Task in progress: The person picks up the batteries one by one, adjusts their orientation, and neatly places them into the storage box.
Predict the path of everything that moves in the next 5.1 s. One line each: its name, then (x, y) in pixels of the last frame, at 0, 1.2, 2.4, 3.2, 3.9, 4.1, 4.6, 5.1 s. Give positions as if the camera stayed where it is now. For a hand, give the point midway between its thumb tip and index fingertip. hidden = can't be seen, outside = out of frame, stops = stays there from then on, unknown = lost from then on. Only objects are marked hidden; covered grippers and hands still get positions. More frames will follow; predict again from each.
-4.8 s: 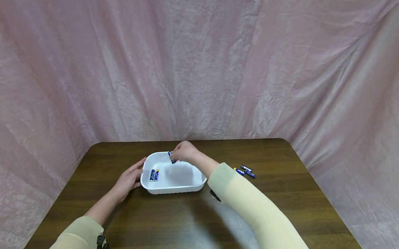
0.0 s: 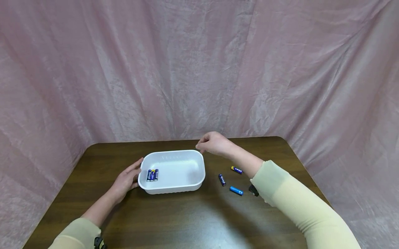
dark blue AA battery: hidden (244, 167) (244, 167) (244, 166) (245, 165) (245, 163) (245, 153) hidden
right hand: (195, 147) (234, 150) (241, 164) (240, 164) (242, 165) (242, 163) (242, 155) unknown

